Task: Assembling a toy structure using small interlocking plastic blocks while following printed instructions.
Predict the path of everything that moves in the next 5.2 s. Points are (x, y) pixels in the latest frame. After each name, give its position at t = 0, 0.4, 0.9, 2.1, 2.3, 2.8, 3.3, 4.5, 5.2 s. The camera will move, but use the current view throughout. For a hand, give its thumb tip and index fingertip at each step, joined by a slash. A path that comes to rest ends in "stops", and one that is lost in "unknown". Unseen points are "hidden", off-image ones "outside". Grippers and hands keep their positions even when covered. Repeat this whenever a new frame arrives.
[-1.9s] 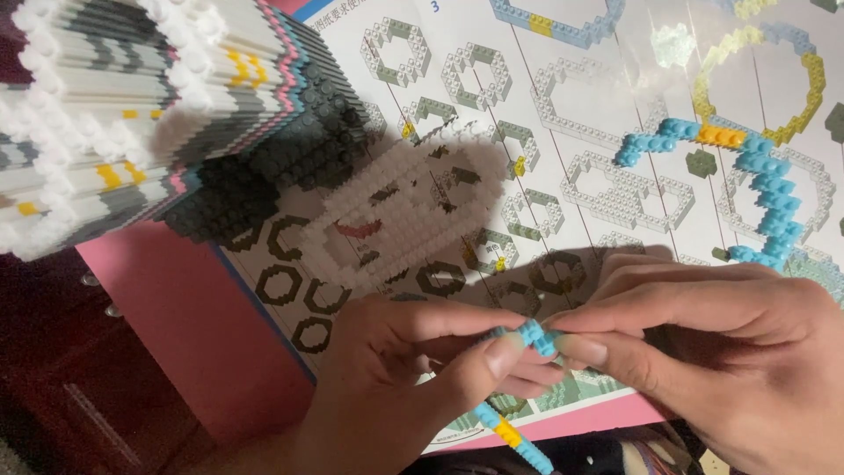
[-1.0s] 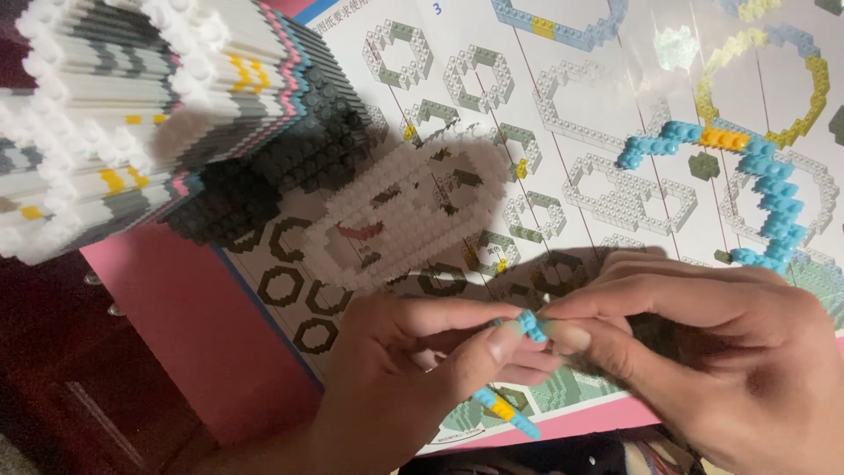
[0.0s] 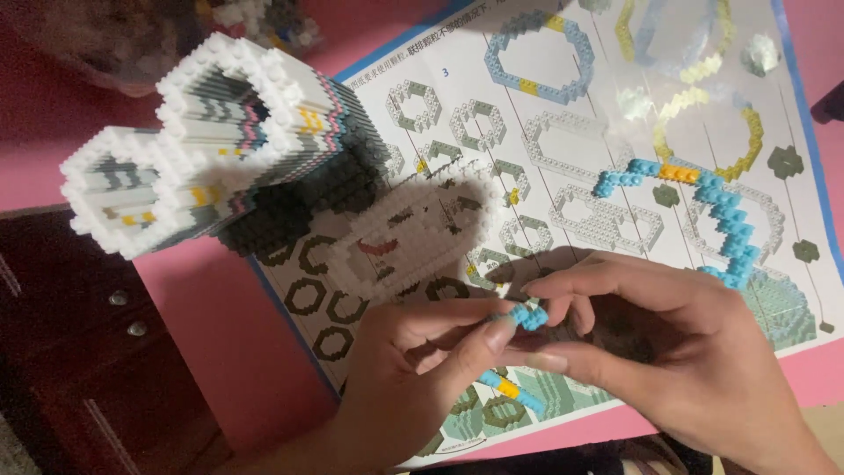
blue and yellow block strip: (493, 380) (499, 383) (491, 360) (521, 387) (518, 381) (487, 360) (486, 366) (498, 391) (512, 422)
small light blue block: (603, 189) (603, 189) (603, 189) (603, 189) (603, 189) (603, 189) (603, 189) (584, 328) (560, 341)
left hand: (505, 332)/(524, 316) (513, 336)/(542, 325) (496, 307)/(533, 289) (511, 353)/(533, 321) (505, 341)/(534, 318) (473, 310)/(503, 279) (480, 315)/(508, 280) (505, 342)/(535, 311) (523, 381)/(550, 333)
right hand: (543, 341)/(525, 296) (538, 331)/(516, 315) (534, 318)/(537, 277) (538, 353)/(555, 305) (533, 357)/(541, 308) (630, 239)/(628, 215) (591, 215)/(595, 194) (580, 354)/(592, 321) (568, 361)/(577, 335)

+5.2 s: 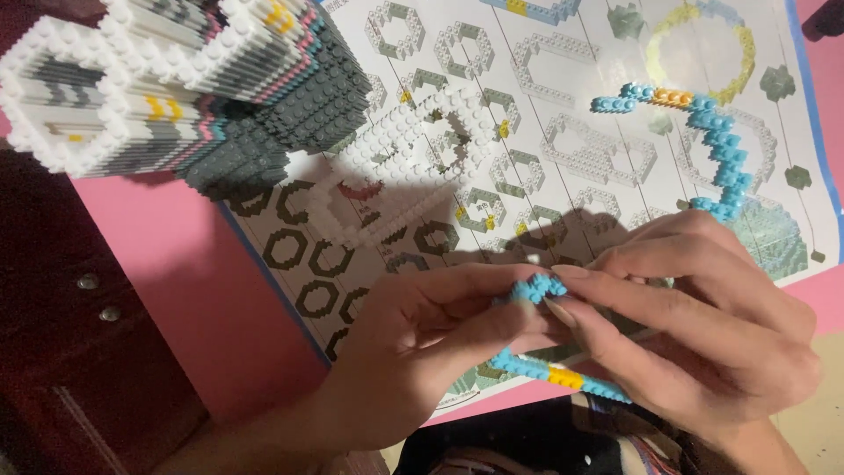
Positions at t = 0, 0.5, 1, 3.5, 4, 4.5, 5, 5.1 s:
blue and yellow block strip: (512, 363) (508, 373) (505, 370) (512, 291) (513, 304) (508, 316) (496, 313) (494, 320)
small light blue block: (608, 104) (608, 104) (608, 104) (608, 104) (608, 104) (609, 142) (609, 185) (629, 227)
left hand: (522, 317)/(548, 273) (525, 321)/(555, 289) (522, 318)/(551, 290) (524, 285)/(554, 249) (509, 262)/(537, 248) (515, 267)/(547, 270) (513, 255)/(543, 260) (513, 258)/(545, 264)
right hand: (567, 299)/(577, 270) (573, 310)/(570, 280) (581, 322)/(572, 287) (529, 281)/(519, 285) (653, 126)/(647, 82) (609, 125)/(619, 96) (624, 204)/(627, 173) (645, 251)/(647, 211)

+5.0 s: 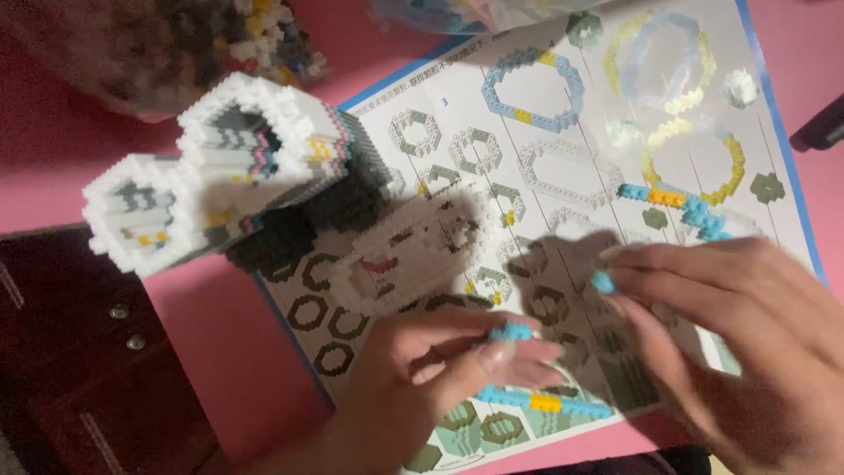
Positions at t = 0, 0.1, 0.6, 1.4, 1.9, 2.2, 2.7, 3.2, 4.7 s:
blue and yellow block strip: (496, 395) (494, 400) (504, 435) (503, 433) (505, 424) stops
small light blue block: (603, 281) (622, 320) (566, 361) (551, 354) (552, 348) (553, 346) (550, 347) (550, 347) (561, 350)
left hand: (512, 344)/(542, 342) (512, 344)/(544, 346) (525, 384)/(559, 369) (524, 387)/(551, 365) (522, 377)/(549, 351) (523, 379)/(544, 348) (520, 376)/(540, 345) (524, 377)/(553, 351) (521, 379)/(544, 351)
right hand: (616, 301)/(618, 275) (636, 346)/(637, 309) (588, 375)/(570, 341) (577, 360)/(569, 341) (574, 355)/(567, 336) (572, 354)/(565, 336) (570, 352)/(565, 339) (570, 349)/(566, 340) (578, 342)/(562, 338)

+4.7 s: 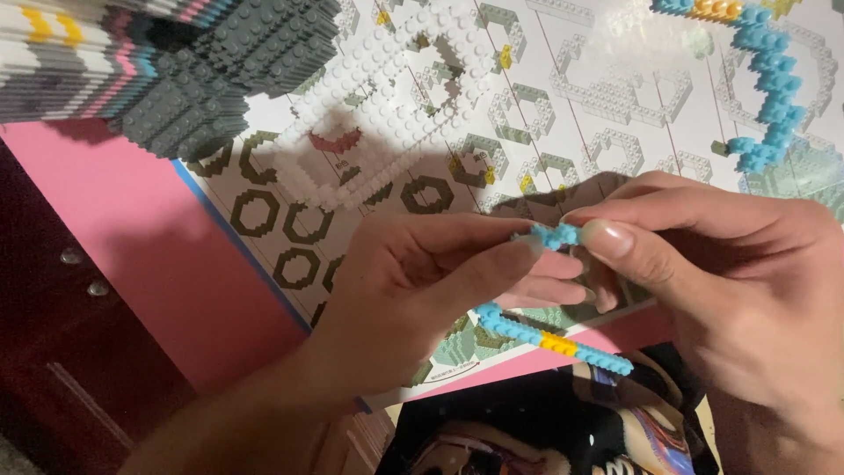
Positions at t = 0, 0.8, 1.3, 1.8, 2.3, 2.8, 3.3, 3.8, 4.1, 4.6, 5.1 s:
blue and yellow block strip: (498, 322) (493, 321) (494, 317) (498, 312) (502, 320) (514, 317) (554, 312) (519, 354) (504, 358) (494, 347) (500, 355)
small light blue block: (568, 235) (562, 236) (556, 234) (556, 233) (549, 232) (549, 246) (592, 307) (592, 274) (581, 266) (569, 263) (568, 258)
left hand: (523, 261)/(551, 229) (522, 258)/(553, 234) (523, 261)/(558, 233) (524, 261)/(559, 229) (534, 266)/(561, 234) (544, 268)/(551, 248) (576, 324)/(585, 290) (569, 300)/(582, 281) (564, 297)/(576, 283) (540, 292)/(563, 267) (540, 299)/(557, 274)
right hand: (591, 221)/(569, 220) (584, 226)/(568, 229) (577, 219)/(563, 223) (577, 219)/(563, 222) (573, 219)/(564, 215) (570, 247)/(565, 237) (605, 306)/(591, 275) (610, 273)/(590, 279) (599, 261)/(604, 308) (590, 256)/(576, 293) (591, 254)/(584, 287)

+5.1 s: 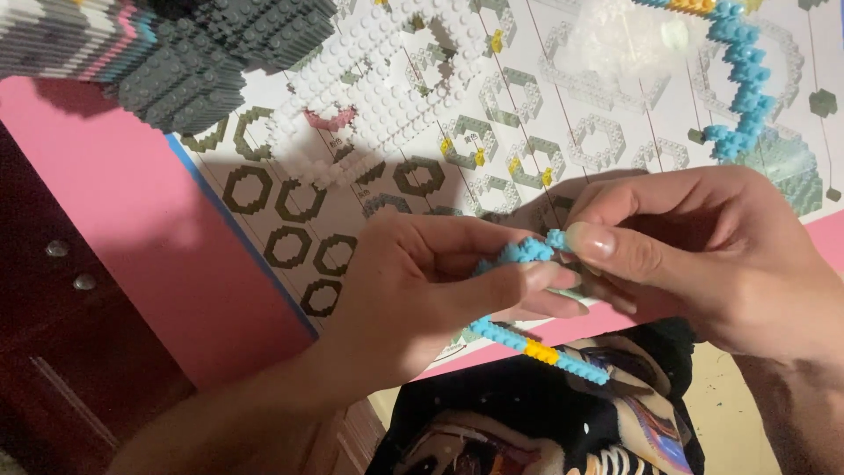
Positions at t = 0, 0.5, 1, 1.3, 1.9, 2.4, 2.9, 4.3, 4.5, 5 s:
blue and yellow block strip: (491, 330) (489, 332) (484, 333) (482, 334) (480, 328) (484, 322) (498, 321) (528, 280) (520, 276) (525, 274)
small light blue block: (557, 240) (556, 243) (554, 246) (554, 249) (543, 249) (541, 248) (548, 253) hidden hidden hidden
left hand: (530, 275)/(546, 253) (536, 280)/(554, 234) (530, 283)/(548, 238) (528, 284)/(546, 245) (523, 273)/(542, 238) (523, 273)/(545, 241) (534, 278)/(552, 244) (564, 301)/(547, 316) (557, 294)/(526, 317) (556, 293)/(546, 299)
right hand: (578, 235)/(571, 269) (575, 235)/(563, 272) (572, 237)/(558, 271) (569, 241)/(556, 275) (559, 241)/(560, 279) (555, 249)/(563, 276) (557, 250)/(567, 270) (567, 275)/(571, 260) (561, 267)/(569, 259) (554, 274)/(568, 256)

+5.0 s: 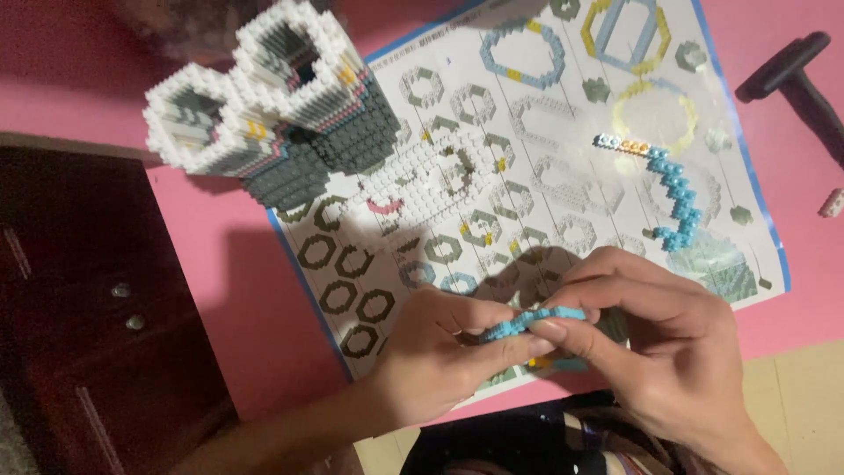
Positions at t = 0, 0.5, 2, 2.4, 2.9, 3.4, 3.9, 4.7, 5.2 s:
blue and yellow block strip: (520, 325) (512, 307) (459, 297) (457, 301) (458, 329) (472, 326) (466, 326) (466, 338) (467, 348)
small light blue block: (607, 141) (607, 141) (607, 141) (607, 141) (607, 141) (610, 142) (604, 138) (558, 276) (542, 284)
left hand: (543, 341)/(536, 346) (533, 320)/(566, 298) (470, 240)/(455, 287) (476, 245)/(497, 283) (484, 254)/(500, 268) (485, 252)/(483, 281) (485, 253)/(461, 293) (494, 260)/(517, 286) (508, 282)/(526, 282)
right hand: (540, 325)/(551, 312) (537, 318)/(535, 281) (501, 315)/(495, 248) (497, 316)/(502, 238) (600, 260)/(596, 214) (614, 145)/(620, 121) (615, 132)/(619, 122) (561, 281)/(546, 259) (553, 285)/(537, 269)

